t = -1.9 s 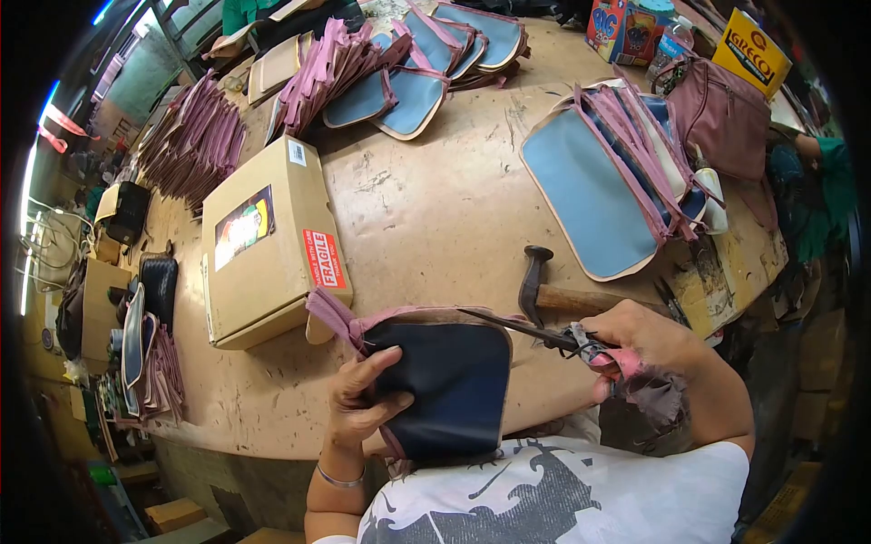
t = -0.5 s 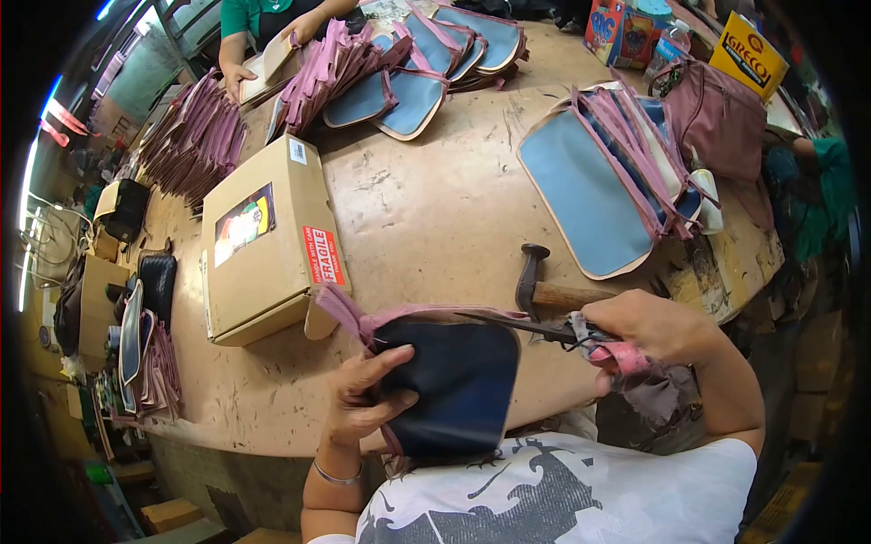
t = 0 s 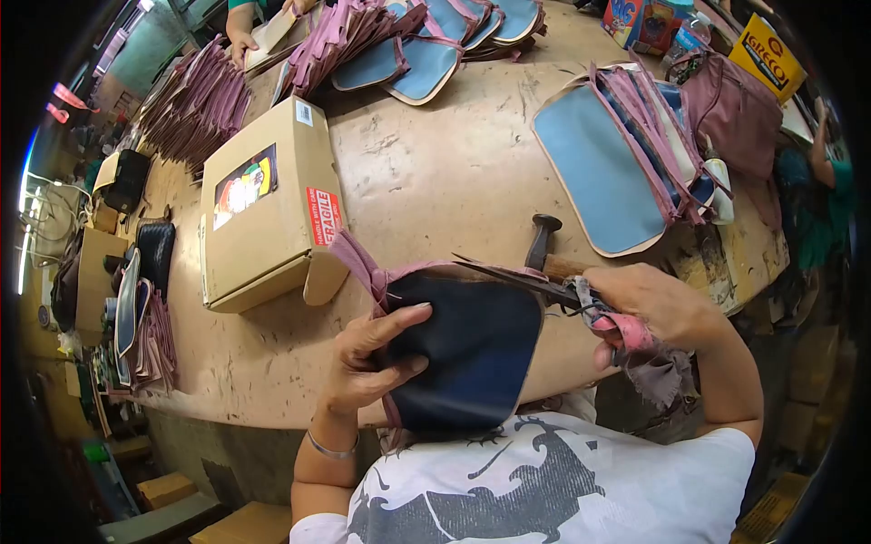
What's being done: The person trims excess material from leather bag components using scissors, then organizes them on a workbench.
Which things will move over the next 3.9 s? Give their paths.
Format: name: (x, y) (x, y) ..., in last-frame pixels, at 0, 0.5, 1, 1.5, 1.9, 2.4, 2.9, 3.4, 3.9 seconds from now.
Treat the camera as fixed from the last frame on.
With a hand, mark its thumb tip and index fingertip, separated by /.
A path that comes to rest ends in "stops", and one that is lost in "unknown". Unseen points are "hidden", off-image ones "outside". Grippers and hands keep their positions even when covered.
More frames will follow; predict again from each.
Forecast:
large scissors with cloth-wrapped handles: (574, 298) (591, 271) (576, 297) (612, 275) (616, 273) (667, 235) (661, 265) (597, 276) (577, 297)
navy and light blue zippered pouch piece: (460, 351) (455, 335) (399, 295) (439, 338) (454, 349) (409, 296) (468, 338) (472, 287) (462, 281)
left hand: (422, 363)/(422, 306) (415, 351)/(412, 293) (314, 294)/(252, 240) (364, 360)/(354, 365) (385, 366)/(384, 352) (349, 329)/(340, 302) (389, 371)/(386, 377) (424, 270)/(434, 241) (435, 347)/(427, 298)
right hand: (586, 338)/(601, 304) (592, 318)/(607, 291) (533, 358)/(535, 289) (591, 286)/(579, 283) (608, 295)/(592, 284) (584, 251)/(605, 246) (606, 305)/(608, 281) (558, 307)/(568, 302) (567, 286)/(549, 303)

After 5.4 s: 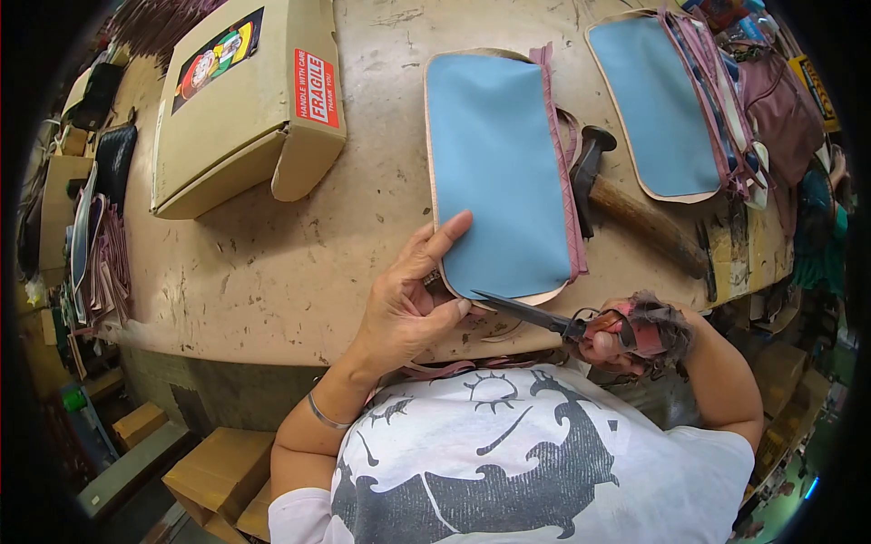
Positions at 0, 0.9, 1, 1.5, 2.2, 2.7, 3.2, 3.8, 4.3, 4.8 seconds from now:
large scissors with cloth-wrapped handles: (576, 330) (577, 341) (575, 342) (571, 350) (622, 306) (654, 267) (668, 273) (668, 300) (686, 251) (581, 318)
navy and light blue zippered pouch piece: (501, 177) (504, 188) (503, 190) (490, 189) (496, 189) (466, 195) (472, 195) (449, 205) (501, 198) (527, 176)
left hand: (467, 304)/(467, 217) (475, 315)/(477, 232) (478, 314)/(476, 232) (486, 317)/(480, 237) (487, 308)/(477, 237) (500, 322)/(500, 261) (432, 265)/(390, 192) (375, 242)/(348, 179) (405, 254)/(382, 194) (440, 274)/(431, 197)
right hand: (588, 346)/(584, 360) (582, 366)/(597, 368) (581, 362)/(610, 371) (575, 369)/(582, 378) (586, 379)/(591, 342) (562, 299)/(601, 282) (596, 318)/(606, 285) (592, 326)/(616, 308) (614, 267)/(647, 264) (596, 337)/(589, 343)

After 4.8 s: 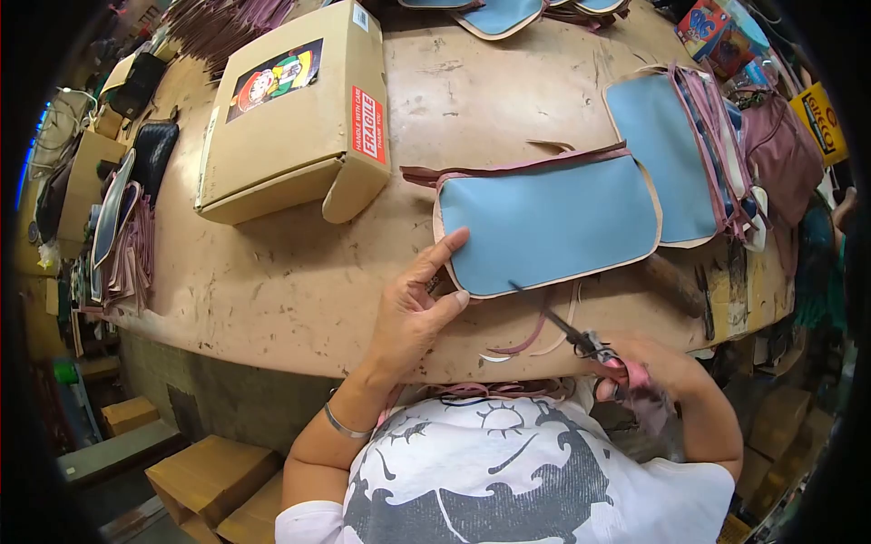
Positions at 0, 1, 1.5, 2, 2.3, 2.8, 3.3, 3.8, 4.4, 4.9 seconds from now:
large scissors with cloth-wrapped handles: (587, 345) (568, 309) (570, 328) (565, 349) (562, 364) (588, 394) (623, 349) (595, 351) (586, 330) (584, 334)
navy and light blue zippered pouch piece: (547, 222) (548, 218) (555, 221) (555, 226) (555, 229) (554, 231) (490, 181) (507, 205) stops
left hand: (468, 300)/(465, 234) (472, 294)/(460, 226) (479, 301)/(477, 234) (486, 316)/(481, 247) (495, 320)/(478, 254) (473, 326)/(486, 264) (429, 208)/(399, 165) (474, 307)/(460, 235) (476, 309)/(465, 243) (476, 307)/(469, 241)
right hand: (599, 360)/(592, 369) (587, 321)/(589, 335) (584, 342)/(573, 347) (578, 367)/(576, 380) (590, 377)/(567, 380) (600, 414)/(600, 412) (629, 383)/(617, 375) (609, 375)/(607, 374) (603, 349)/(596, 354) (602, 352)/(613, 356)

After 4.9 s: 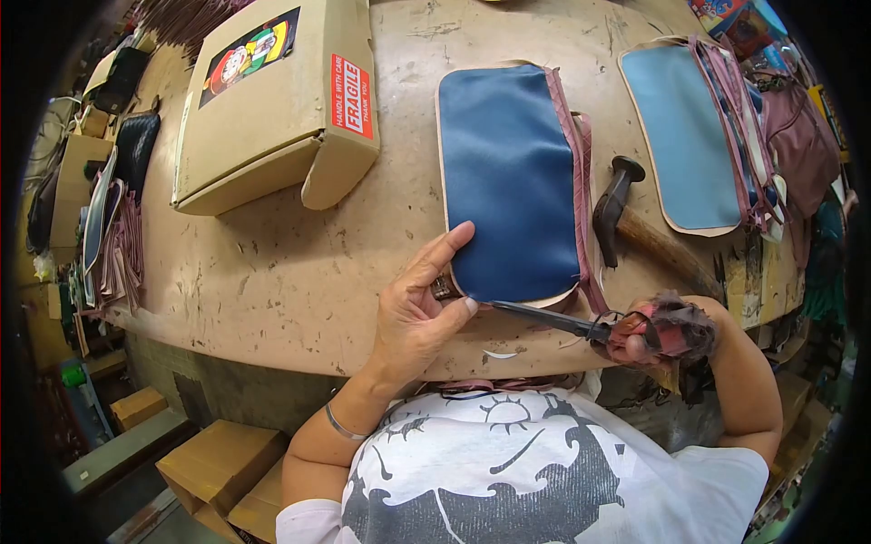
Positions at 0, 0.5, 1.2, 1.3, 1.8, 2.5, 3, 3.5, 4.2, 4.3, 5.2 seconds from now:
large scissors with cloth-wrapped handles: (599, 332) (590, 326) (586, 333) (584, 335) (583, 343) (592, 344) (591, 359) (584, 370) (587, 353) (588, 352) (599, 362)
navy and light blue zippered pouch piece: (512, 185) (513, 186) (517, 189) (518, 190) (514, 188) (514, 196) (516, 203) (515, 202) (521, 183) (522, 180) (530, 179)
left hand: (478, 303)/(470, 228) (477, 303)/(475, 231) (475, 305)/(477, 235) (478, 305)/(477, 235) (481, 307)/(476, 241) (491, 313)/(487, 237) (495, 321)/(490, 243) (499, 325)/(488, 243) (509, 319)/(497, 232) (509, 315)/(496, 230) (521, 307)/(503, 209)
right hand: (618, 355)/(629, 356) (603, 345)/(612, 352) (602, 359)/(595, 350) (603, 360)/(595, 352) (602, 381)/(597, 370) (606, 377)/(597, 363) (599, 394)/(622, 390) (596, 394)/(605, 404) (601, 385)/(587, 382) (601, 384)/(594, 389) (611, 398)/(620, 403)

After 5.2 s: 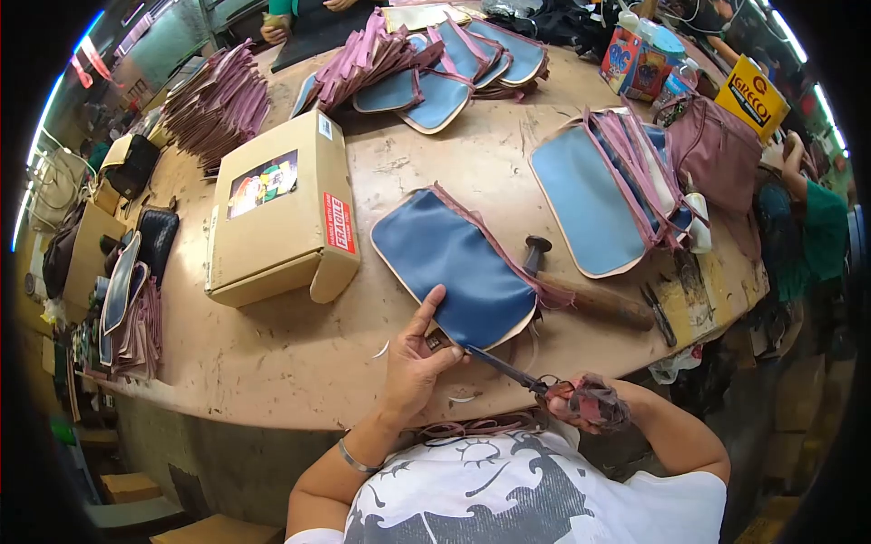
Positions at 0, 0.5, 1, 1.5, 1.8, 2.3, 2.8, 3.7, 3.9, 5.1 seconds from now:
large scissors with cloth-wrapped handles: (540, 389) (538, 387) (560, 385) (528, 339) stops
navy and light blue zippered pouch piece: (453, 267) (442, 264) (439, 270) (424, 271) (428, 270) (427, 270) (426, 270) (429, 270) (429, 271) (440, 264)
white glue bottle: (698, 224) (698, 224) (698, 224) (698, 224) (698, 224) (716, 237) (581, 166) (528, 166) stops
left hand: (460, 349)/(440, 289) (456, 338)/(433, 275) (438, 355)/(421, 286) (415, 355)/(407, 293) (415, 357)/(416, 301) stops
right hand: (548, 406)/(563, 413) (540, 410)/(550, 413) (580, 397)/(575, 388) (581, 327)/(595, 292) (711, 237)/(720, 223) (706, 242)/(719, 231) (564, 177)/(581, 140) (641, 226)/(671, 205) (630, 204)/(656, 172) (614, 201)/(635, 163)

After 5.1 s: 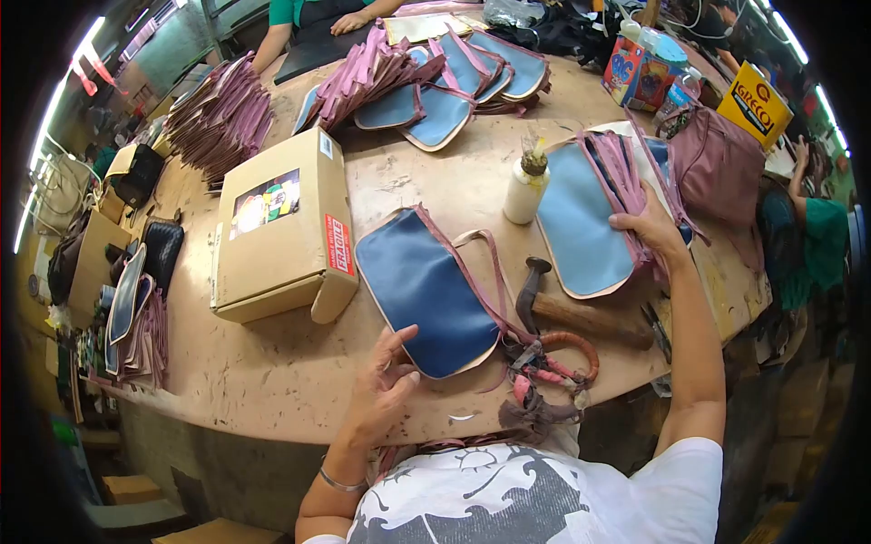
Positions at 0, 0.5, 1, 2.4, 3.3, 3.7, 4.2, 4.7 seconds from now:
stack of light blue pouch pieces with pink zippers: (599, 211) (612, 206) (607, 203) (431, 341) (437, 339) (433, 333) (436, 338) (441, 340)
stack of dark blue pouch pieces with pink zippers: (661, 163) (661, 163) (661, 163) (633, 197) (614, 185) (626, 181) (618, 185) (615, 180)
left hand: (421, 378)/(417, 329) (427, 376)/(430, 339) (425, 373)/(430, 338) (393, 391)/(400, 346) (407, 387)/(409, 341) (393, 376)/(409, 339) (394, 379)/(411, 346) (408, 376)/(416, 342)
right hand: (615, 220)/(637, 180) (637, 213)/(653, 171) (637, 215)/(660, 185) (656, 210)/(683, 202) (639, 190)/(652, 177) (654, 188)/(675, 191) (643, 197)/(667, 195) (640, 183)/(635, 187)

